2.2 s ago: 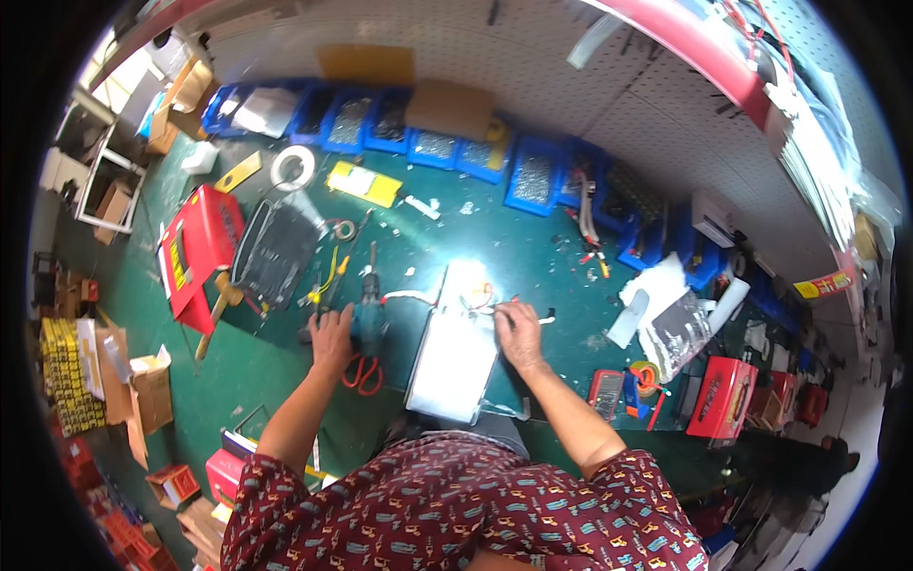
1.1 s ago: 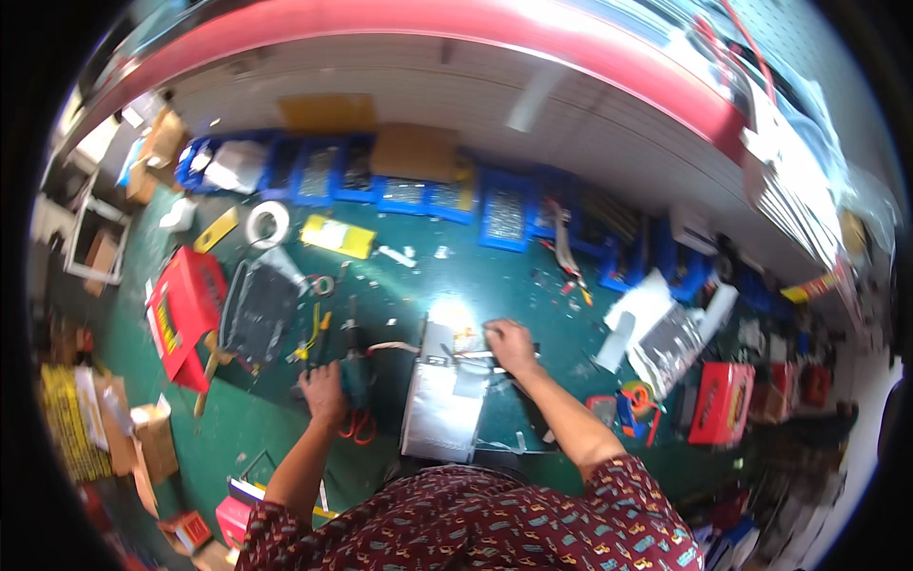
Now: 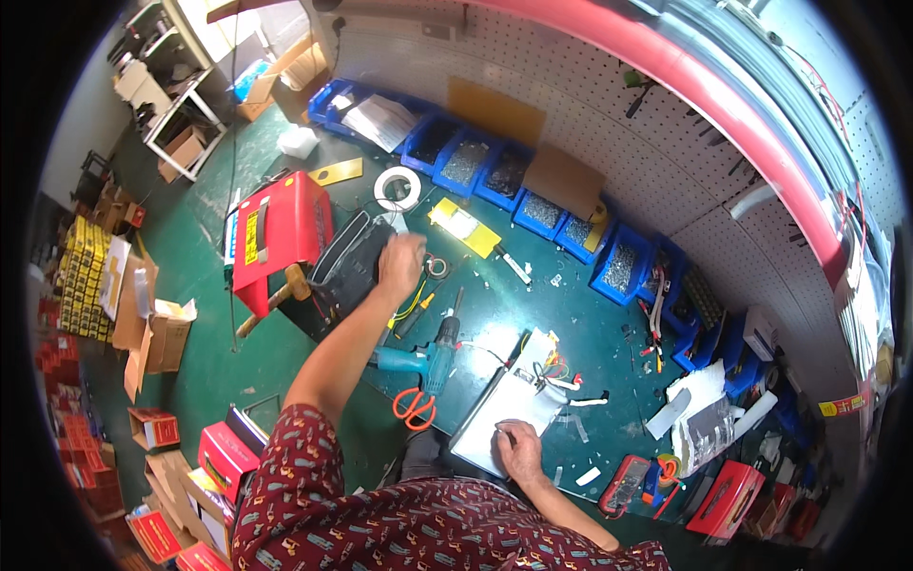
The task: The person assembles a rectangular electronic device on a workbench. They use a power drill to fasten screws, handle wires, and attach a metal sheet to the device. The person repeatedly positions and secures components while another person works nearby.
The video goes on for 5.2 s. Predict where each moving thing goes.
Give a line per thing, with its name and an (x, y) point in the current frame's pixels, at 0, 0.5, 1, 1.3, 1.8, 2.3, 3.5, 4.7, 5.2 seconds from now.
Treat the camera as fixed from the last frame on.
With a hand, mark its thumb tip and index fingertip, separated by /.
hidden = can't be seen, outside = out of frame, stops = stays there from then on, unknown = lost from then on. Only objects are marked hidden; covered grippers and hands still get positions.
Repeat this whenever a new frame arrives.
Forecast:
left hand: (422, 252)/(425, 244) (427, 188)/(425, 185) (451, 212)/(447, 209) (498, 377)/(501, 381) (506, 419)/(505, 427) (507, 442)/(503, 451) (511, 438)/(511, 447) (465, 432)/(465, 432) (510, 414)/(509, 417)
right hand: (503, 434)/(502, 428) (502, 444)/(502, 439) (505, 432)/(509, 425) (508, 413)/(512, 403) (516, 432)/(516, 423) (516, 452)/(515, 447) (518, 447)/(520, 441) (600, 323)/(600, 326) (512, 416)/(511, 418)

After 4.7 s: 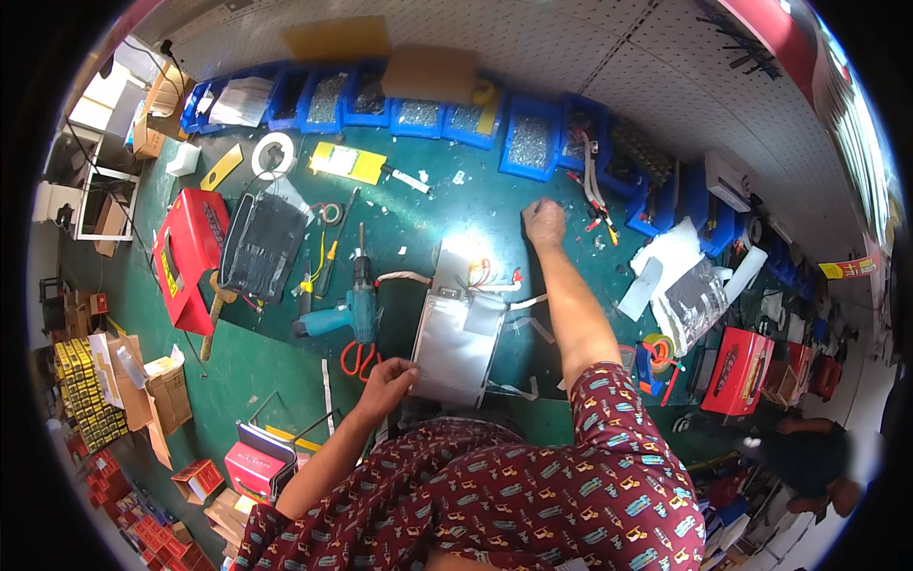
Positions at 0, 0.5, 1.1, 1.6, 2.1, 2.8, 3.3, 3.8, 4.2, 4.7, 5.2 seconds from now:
left hand: (416, 369)/(418, 368) (451, 337)/(454, 340) (440, 288)/(432, 292) (440, 316)/(439, 313) (449, 344)/(451, 338) (437, 288)/(434, 290) (438, 291)/(431, 291) (440, 293)/(433, 293) (439, 295)/(438, 289) (350, 320)/(350, 284) (335, 323)/(337, 284)
right hand: (531, 206)/(533, 209) (456, 337)/(457, 339) (475, 349)/(467, 343) (470, 336)/(464, 333) (460, 342)/(448, 326) (457, 299)/(453, 289) stops

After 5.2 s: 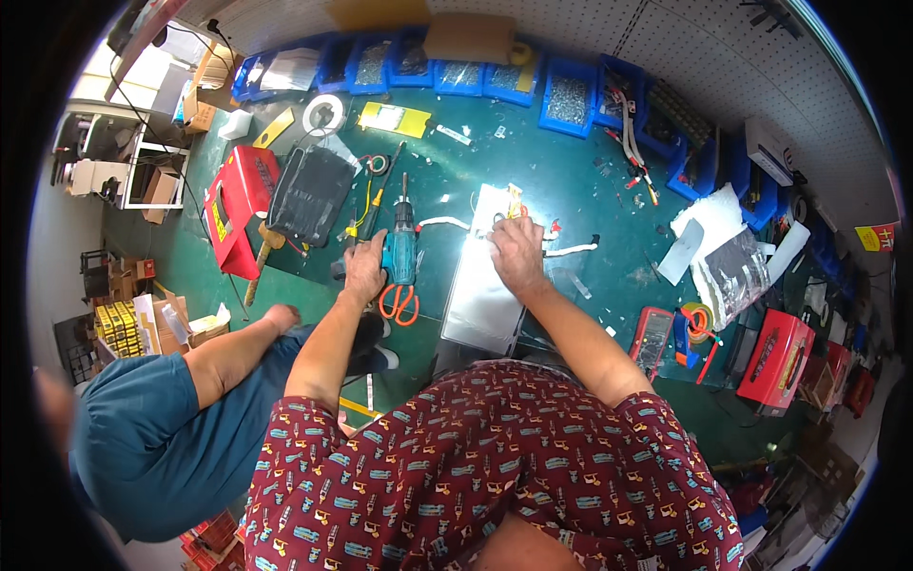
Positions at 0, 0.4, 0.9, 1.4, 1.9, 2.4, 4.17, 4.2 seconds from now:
teal cordless drill: (401, 253) (393, 297) (429, 293) (437, 286) (441, 288) (437, 287) (399, 262) (397, 263)
left hand: (377, 269)/(382, 231) (415, 310)/(402, 286) (441, 311)/(424, 294) (441, 306)/(426, 288) (446, 306)/(431, 290) (455, 307)/(443, 291) (386, 285)/(380, 252) (386, 283)/(379, 251)
right hand: (490, 243)/(492, 240) (489, 242)/(491, 239) (488, 241)/(491, 238) (488, 243)/(491, 240) (489, 243)/(490, 240) (490, 243)/(490, 241) (505, 198)/(506, 195) (510, 199)/(511, 197)

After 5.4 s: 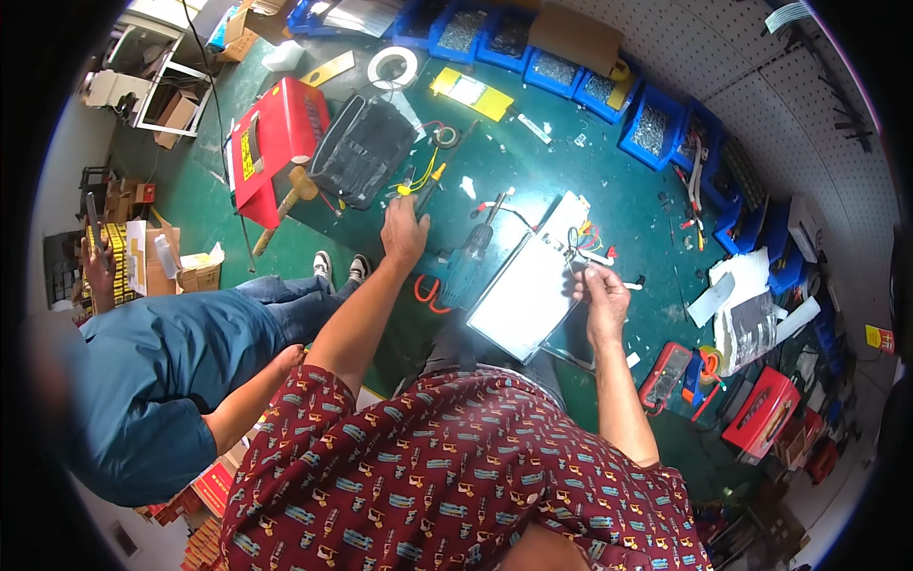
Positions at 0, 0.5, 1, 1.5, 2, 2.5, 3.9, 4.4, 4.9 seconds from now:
left hand: (425, 219)/(415, 200) (405, 193)/(399, 172) (473, 211)/(484, 202) (462, 208)/(462, 202) (562, 258)/(560, 251) (525, 260)/(517, 269) (535, 267)/(529, 271) (524, 261)/(518, 266) (534, 253)/(528, 257)
right hand: (589, 270)/(584, 266) (585, 276)/(580, 273) (574, 279)/(570, 275) (579, 251)/(576, 247) (565, 248)/(563, 243) (586, 214)/(585, 198) (606, 204)/(604, 198) stops

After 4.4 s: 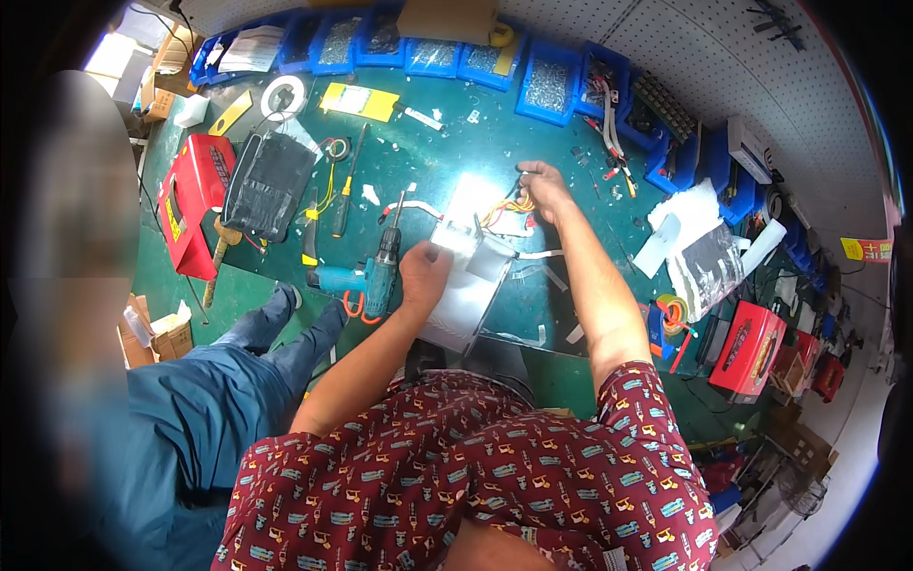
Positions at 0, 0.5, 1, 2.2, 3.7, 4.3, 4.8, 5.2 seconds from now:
left hand: (444, 252)/(439, 259) (454, 242)/(450, 246) (475, 241)/(476, 250) (454, 236)/(455, 234) stops
right hand: (520, 180)/(516, 168) (519, 179)/(521, 165) (482, 244)/(475, 229) (477, 232)/(479, 226) (472, 232)/(477, 230) stops

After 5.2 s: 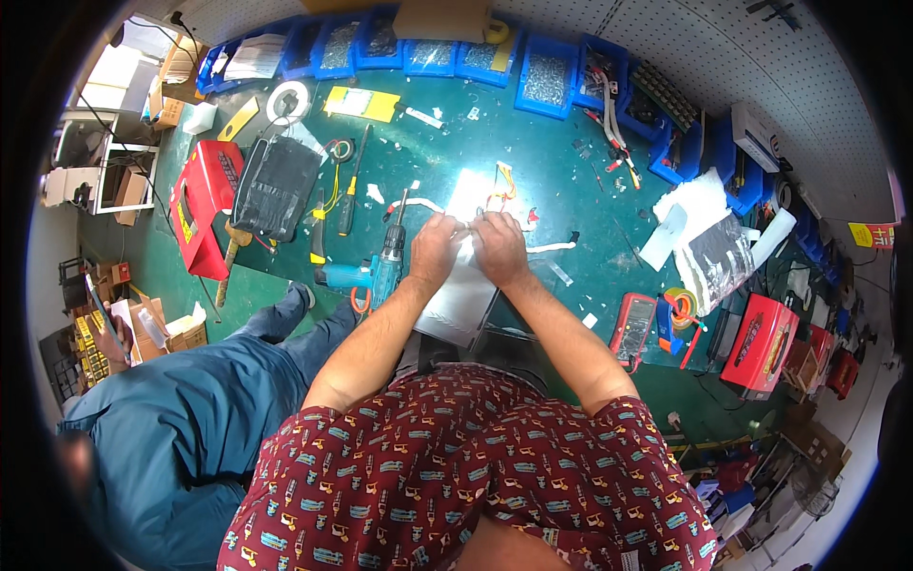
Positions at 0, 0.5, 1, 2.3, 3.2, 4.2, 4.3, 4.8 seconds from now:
left hand: (463, 233)/(458, 229) (462, 234)/(460, 228) (460, 236)/(458, 228) (460, 236)/(463, 228) (460, 237)/(462, 227) (359, 287)/(369, 254) (360, 288)/(369, 254) (376, 283)/(367, 249)

